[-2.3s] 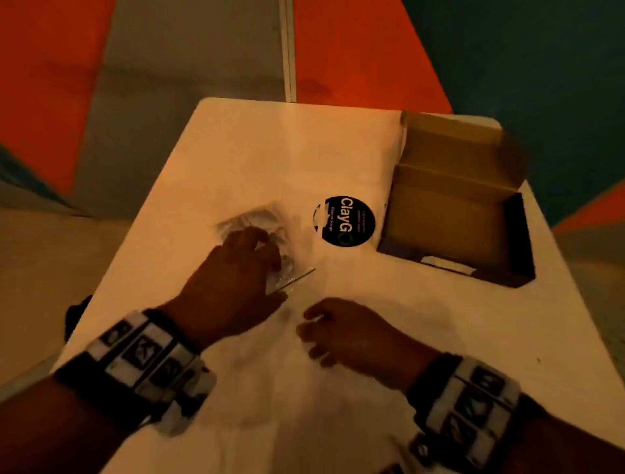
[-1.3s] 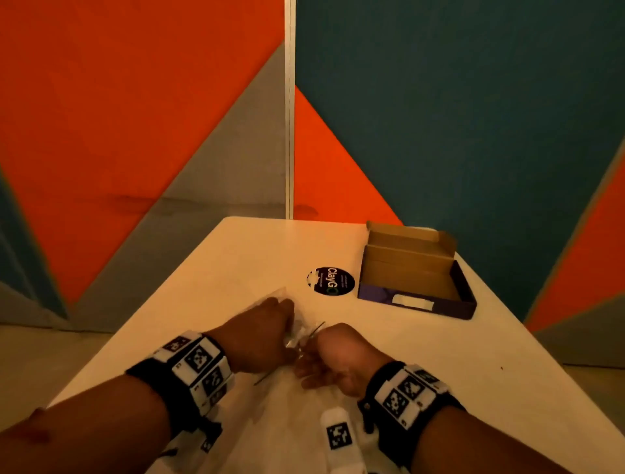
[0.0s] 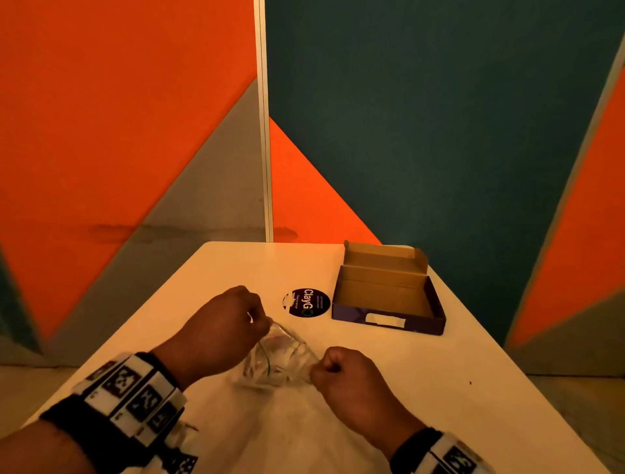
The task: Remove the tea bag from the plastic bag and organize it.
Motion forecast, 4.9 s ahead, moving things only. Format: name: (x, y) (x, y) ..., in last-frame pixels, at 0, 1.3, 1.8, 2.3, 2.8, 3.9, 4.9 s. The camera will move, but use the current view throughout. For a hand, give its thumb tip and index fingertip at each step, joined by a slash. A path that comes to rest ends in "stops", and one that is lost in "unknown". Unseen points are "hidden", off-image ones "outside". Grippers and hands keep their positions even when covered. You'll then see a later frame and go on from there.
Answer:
clear plastic zip bag: (276, 360) (302, 387) (302, 388) (301, 401) stops
white tea bags with strings: hidden (319, 358) (334, 342) (325, 325) (315, 321) (301, 279) (302, 268)
left hand: (273, 315)/(263, 326) (300, 426)/(312, 348) (297, 434)/(310, 345) (332, 329)/(328, 322) (313, 320)/(307, 322) (301, 273)/(296, 276) (303, 258)/(301, 266)
right hand: (307, 368)/(322, 384) (315, 361)/(303, 357) (342, 325)/(335, 326) (341, 314)/(336, 300) (336, 318)/(326, 311) (315, 273)/(307, 266) (311, 259)/(314, 258)

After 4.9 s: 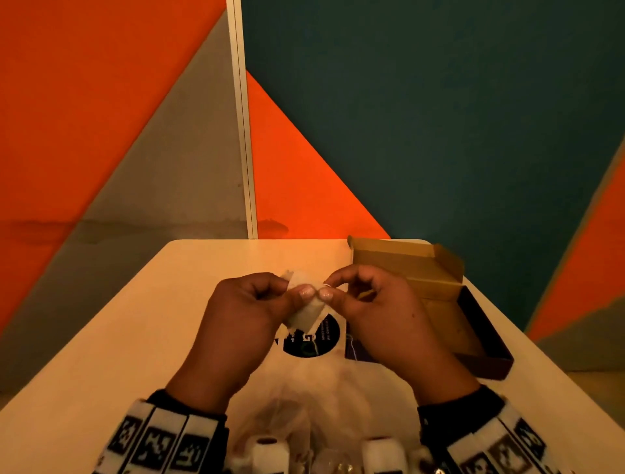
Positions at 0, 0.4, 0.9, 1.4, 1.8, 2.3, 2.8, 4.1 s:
white tea bags with strings: (307, 303) (313, 301) (279, 273) (298, 278) (309, 286) (310, 290) (312, 307) (316, 338)
left hand: (308, 286)/(305, 300) (310, 285)/(314, 292) (269, 257)/(277, 254) (290, 268)/(300, 260) (303, 272)/(311, 263) (298, 285)/(293, 235) (307, 295)/(315, 284) (310, 329)/(309, 331)
right hand: (320, 286)/(324, 285) (336, 273)/(324, 276) (337, 291)/(323, 297) (335, 274)/(333, 260) (329, 277)/(307, 255) (342, 280)/(327, 276) (318, 300)/(318, 306) (345, 287)/(339, 289)

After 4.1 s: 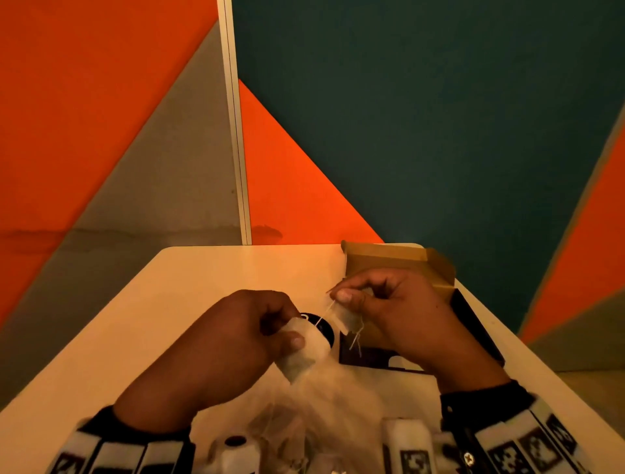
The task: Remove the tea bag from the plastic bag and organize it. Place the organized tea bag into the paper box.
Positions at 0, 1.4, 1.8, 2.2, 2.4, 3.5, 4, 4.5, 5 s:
clear plastic zip bag: (293, 445) (293, 445) (293, 445) (302, 447) (307, 449) (268, 380) (265, 383) stops
white tea bags with strings: (309, 344) (308, 294) (342, 283) (380, 276) (367, 287) (366, 298) (359, 301) stops
left hand: (302, 335)/(301, 337) (301, 289)/(295, 280) (321, 425)/(320, 370) unknown
right hand: (336, 293)/(331, 295) (319, 297)/(318, 252) (345, 287)/(348, 258) (384, 278)/(391, 256) (370, 286)/(375, 266) (367, 282)/(376, 272) (292, 393)/(288, 384) (292, 368)/(297, 374) (293, 362)/(299, 351)

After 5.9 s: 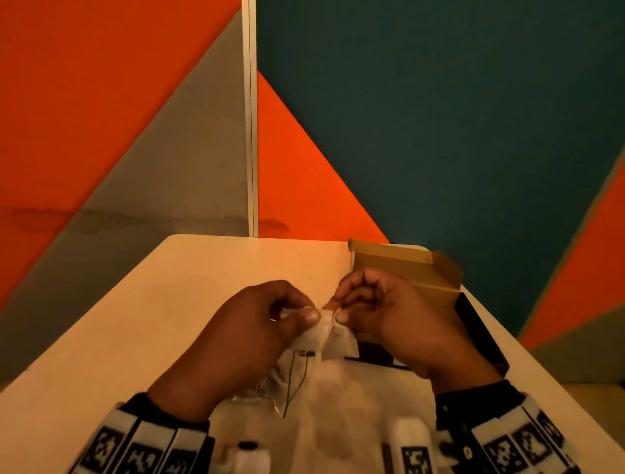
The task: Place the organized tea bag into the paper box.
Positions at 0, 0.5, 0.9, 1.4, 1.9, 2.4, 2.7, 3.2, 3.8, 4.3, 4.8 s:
white tea bags with strings: (322, 334) (312, 322) (325, 332) (321, 315) (310, 322) (288, 327) (274, 328) (298, 336) (311, 314) (309, 306) (321, 307)
left hand: (318, 307)/(316, 307) (308, 297)/(311, 303) (337, 315)/(329, 279) (323, 304)/(325, 298) (317, 306)/(321, 302) (295, 302)/(299, 301) (286, 304)/(288, 308) (303, 319)/(305, 324) (310, 307)/(306, 302) (307, 296)/(307, 292) (310, 291)/(303, 255)
right hand: (338, 317)/(337, 300) (360, 289)/(365, 273) (344, 301)/(347, 277) (350, 292)/(361, 269) (323, 304)/(321, 299) (351, 299)/(340, 298) (362, 306)/(352, 306) (316, 328)/(310, 326) (331, 317)/(320, 320) (340, 310)/(318, 274) (340, 277)/(322, 279)

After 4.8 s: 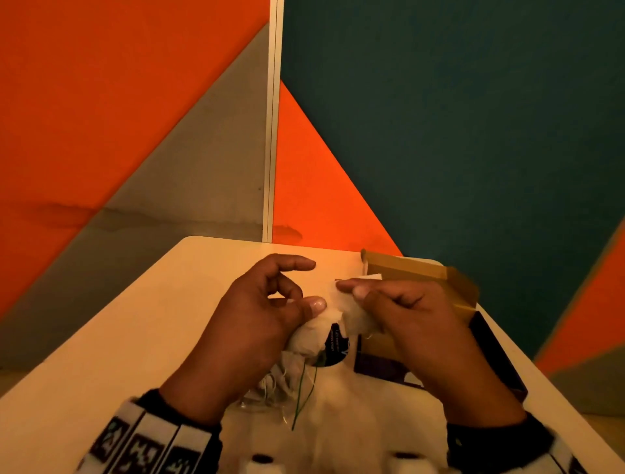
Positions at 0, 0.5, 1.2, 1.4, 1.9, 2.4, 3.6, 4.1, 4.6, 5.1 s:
clear plastic zip bag: (280, 386) (280, 386) (280, 386) (280, 386) (280, 386) (280, 386) (280, 386) (280, 386) (290, 373) (289, 372)
white tea bags with strings: (334, 318) (329, 311) (308, 318) (324, 337) (299, 359) (333, 309) (329, 302) (341, 291) (397, 294) (387, 311)
left hand: (323, 301)/(318, 264) (308, 279)/(310, 267) (307, 296)/(304, 305) (322, 310)/(320, 317) (302, 343)/(305, 344) (321, 304)/(322, 297) (319, 295)/(318, 270) (328, 306)/(321, 258) (281, 404)/(298, 325) (281, 371)/(291, 363)
right hand: (354, 288)/(337, 289) (343, 303)/(334, 305) (353, 302)/(347, 303) (322, 327)/(314, 325) (357, 304)/(350, 309) (339, 303)/(331, 309) (348, 300)/(336, 271) (344, 300)/(344, 300) (403, 292)/(403, 292) (387, 320)/(394, 309)

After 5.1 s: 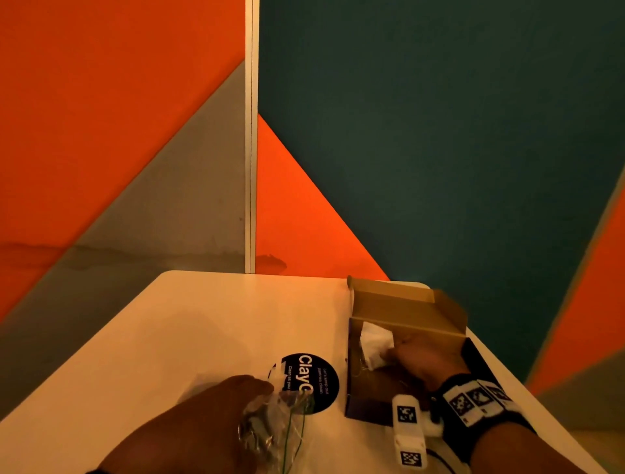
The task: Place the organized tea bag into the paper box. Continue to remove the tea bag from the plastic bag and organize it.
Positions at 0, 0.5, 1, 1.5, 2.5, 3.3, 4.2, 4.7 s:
clear plastic zip bag: (273, 428) (273, 429) (274, 430) (269, 439) (264, 437) (254, 464) stops
white tea bags with strings: (376, 346) (369, 342) (367, 348) (362, 353) (362, 353) hidden hidden hidden
white tea bags with strings: hidden hidden hidden hidden (293, 424) (307, 392) (290, 350) (287, 348)
right hand: (377, 355)/(383, 343) (374, 349)/(375, 349) (369, 342)/(372, 349) (316, 398)/(318, 402) (300, 416)/(293, 413) (314, 375)/(318, 359) (328, 342)/(315, 329) (341, 329)/(344, 325)

